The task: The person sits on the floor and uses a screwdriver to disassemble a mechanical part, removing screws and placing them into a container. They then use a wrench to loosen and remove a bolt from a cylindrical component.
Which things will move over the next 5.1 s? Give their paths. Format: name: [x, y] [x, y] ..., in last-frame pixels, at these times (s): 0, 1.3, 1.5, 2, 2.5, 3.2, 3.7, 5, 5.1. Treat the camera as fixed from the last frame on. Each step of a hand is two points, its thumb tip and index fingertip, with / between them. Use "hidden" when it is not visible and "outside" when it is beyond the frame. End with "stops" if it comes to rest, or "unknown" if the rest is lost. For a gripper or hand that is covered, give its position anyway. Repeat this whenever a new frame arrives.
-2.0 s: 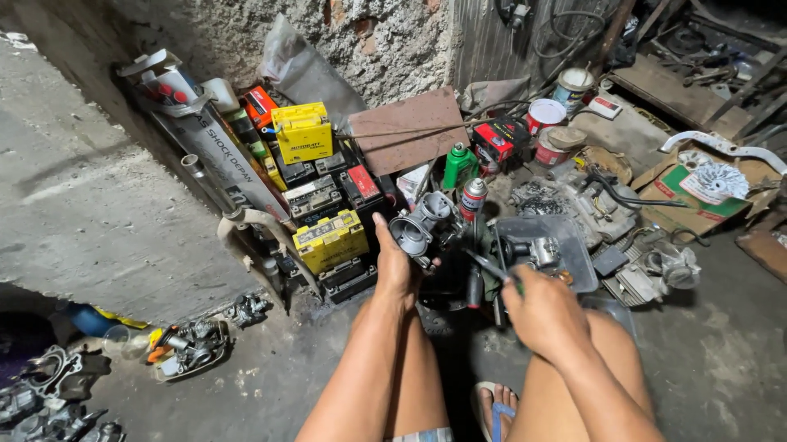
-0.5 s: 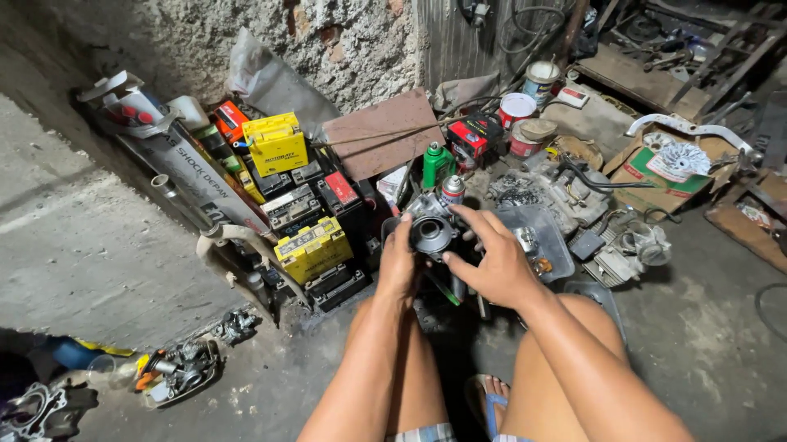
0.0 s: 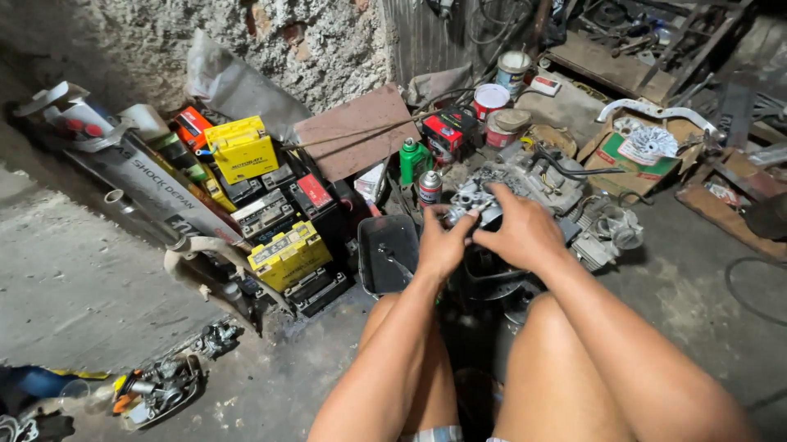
silver carburetor body: [475, 205] [517, 220] [519, 225] [517, 229] [518, 233] [526, 235] [536, 230] hidden hidden
left hand: [475, 212]/[450, 208] [491, 268]/[490, 258] [490, 269]/[489, 259] [488, 263]/[482, 266] [487, 251]/[479, 239] [476, 248]/[484, 229] [474, 231]/[477, 234] [452, 200]/[448, 206] [441, 196]/[440, 199]
right hand: [473, 236]/[493, 192] [506, 242]/[538, 213] [501, 244]/[541, 208] [503, 247]/[534, 224] [507, 252]/[535, 226] [505, 243]/[534, 225] [504, 240]/[533, 223] [482, 220]/[492, 192] [476, 223]/[480, 201]

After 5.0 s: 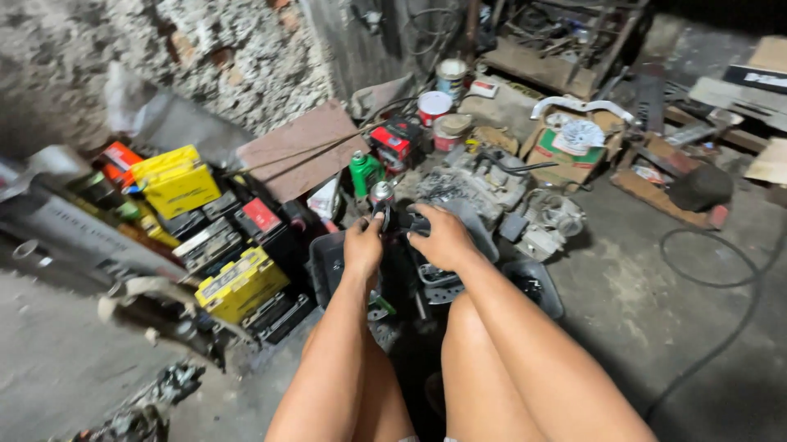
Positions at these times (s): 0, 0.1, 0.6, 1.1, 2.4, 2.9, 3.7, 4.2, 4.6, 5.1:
green-handled toothbrush: [380, 302] [380, 302] [380, 302] hidden [351, 255] [357, 257] [354, 260] [359, 265] [362, 273] [362, 273]
black cylindrical carburetor slide with diaphragm: [386, 220] [383, 223] [366, 213] [340, 216] [329, 238] [333, 242] [327, 244] [335, 254] [340, 256] [342, 253]
left hand: [382, 217]/[381, 223] [370, 214]/[372, 218] [379, 222]/[366, 220] [347, 226]/[341, 227] [337, 246]/[335, 248] [343, 254]/[339, 256] [327, 255]/[330, 254] [340, 258]/[333, 259] stops
right hand: [407, 233]/[415, 205] [402, 236]/[405, 215] [371, 244]/[381, 236] [392, 292]/[385, 257] [382, 256]/[388, 247] [383, 257]/[390, 251] [383, 261]/[390, 254] [385, 265]/[396, 261] [387, 280]/[390, 270] [387, 280]/[388, 273]

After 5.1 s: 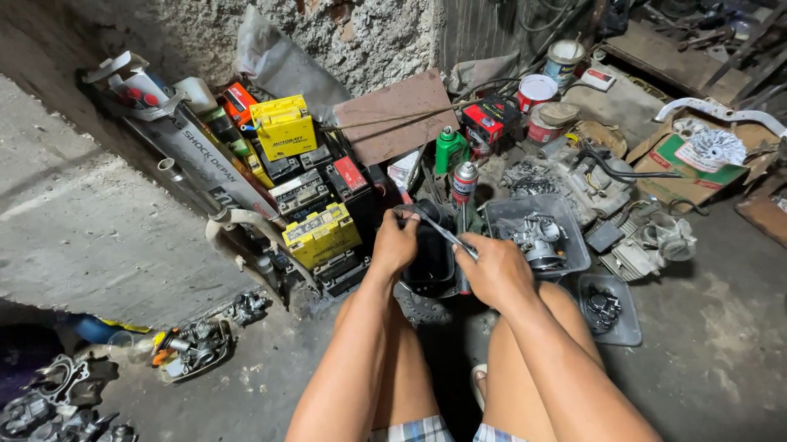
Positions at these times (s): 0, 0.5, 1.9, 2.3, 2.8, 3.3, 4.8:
left hand: [417, 216]/[408, 218] [417, 215]/[405, 216] [414, 212]/[409, 210] [412, 209]/[407, 214] [415, 212]/[407, 208] [413, 206]/[408, 200] [420, 213]/[408, 200]

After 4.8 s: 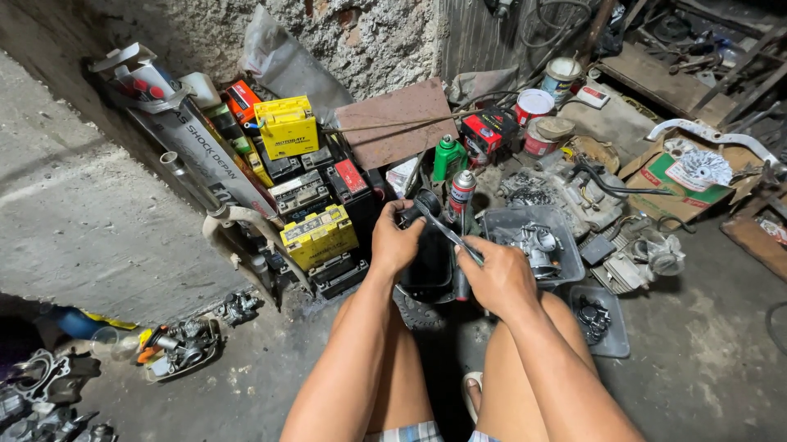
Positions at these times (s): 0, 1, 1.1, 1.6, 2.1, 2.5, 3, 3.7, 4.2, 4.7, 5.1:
black cylindrical carburetor slide with diaphragm: [418, 207] [416, 205] [416, 205] [416, 206] [418, 207] [417, 203] [415, 204] [411, 199] [401, 197] stops
left hand: [422, 218]/[410, 206] [415, 212]/[407, 213] [412, 209]/[408, 213] [414, 213]/[408, 210] [420, 217]/[409, 208] [410, 207]/[412, 215] [417, 213]/[407, 210] [404, 205]/[411, 213] [405, 205]/[405, 205] [408, 205]/[402, 202] [417, 205]/[405, 197]

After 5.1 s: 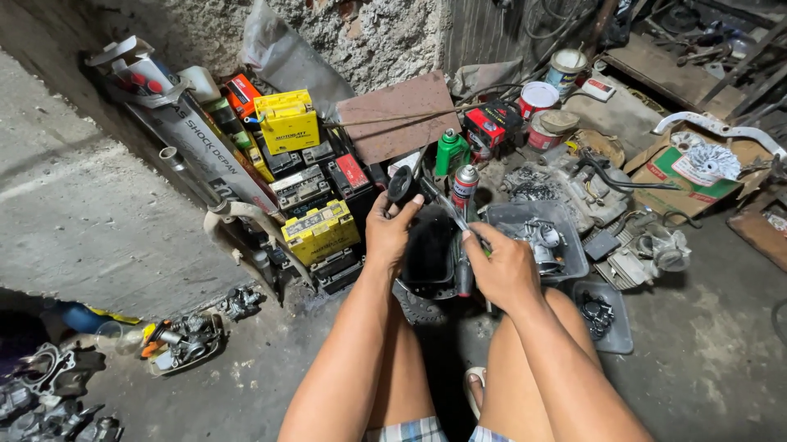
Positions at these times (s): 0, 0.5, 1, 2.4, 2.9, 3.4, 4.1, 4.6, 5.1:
black cylindrical carburetor slide with diaphragm: [400, 190] [406, 200] [403, 203] [411, 199] stops

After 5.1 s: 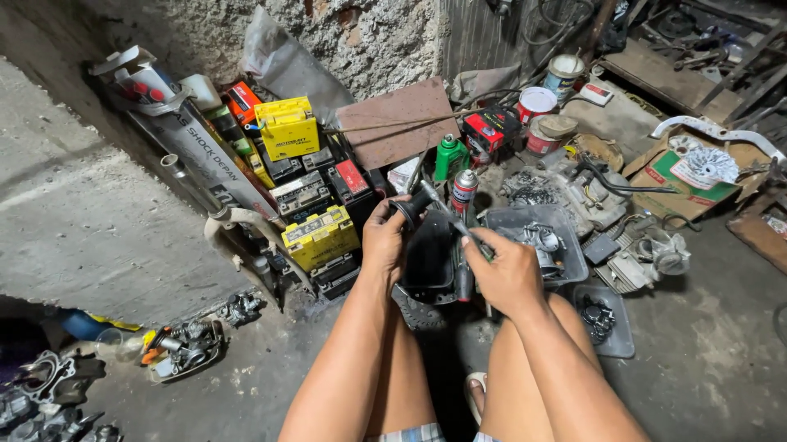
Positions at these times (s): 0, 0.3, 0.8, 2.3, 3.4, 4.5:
green-handled toothbrush: [459, 225] [458, 225] [453, 231] [466, 230] [467, 248] [486, 229]
left hand: [415, 204]/[408, 199] [417, 205]/[407, 203] [414, 207]/[407, 205] [390, 199]/[409, 191] [399, 210]/[402, 211] [409, 209]/[411, 212]
right hand: [469, 246]/[469, 238] [469, 247]/[468, 238] [465, 251]/[465, 242] [472, 248]/[474, 241] [469, 285]/[473, 270] [498, 251]/[498, 234]

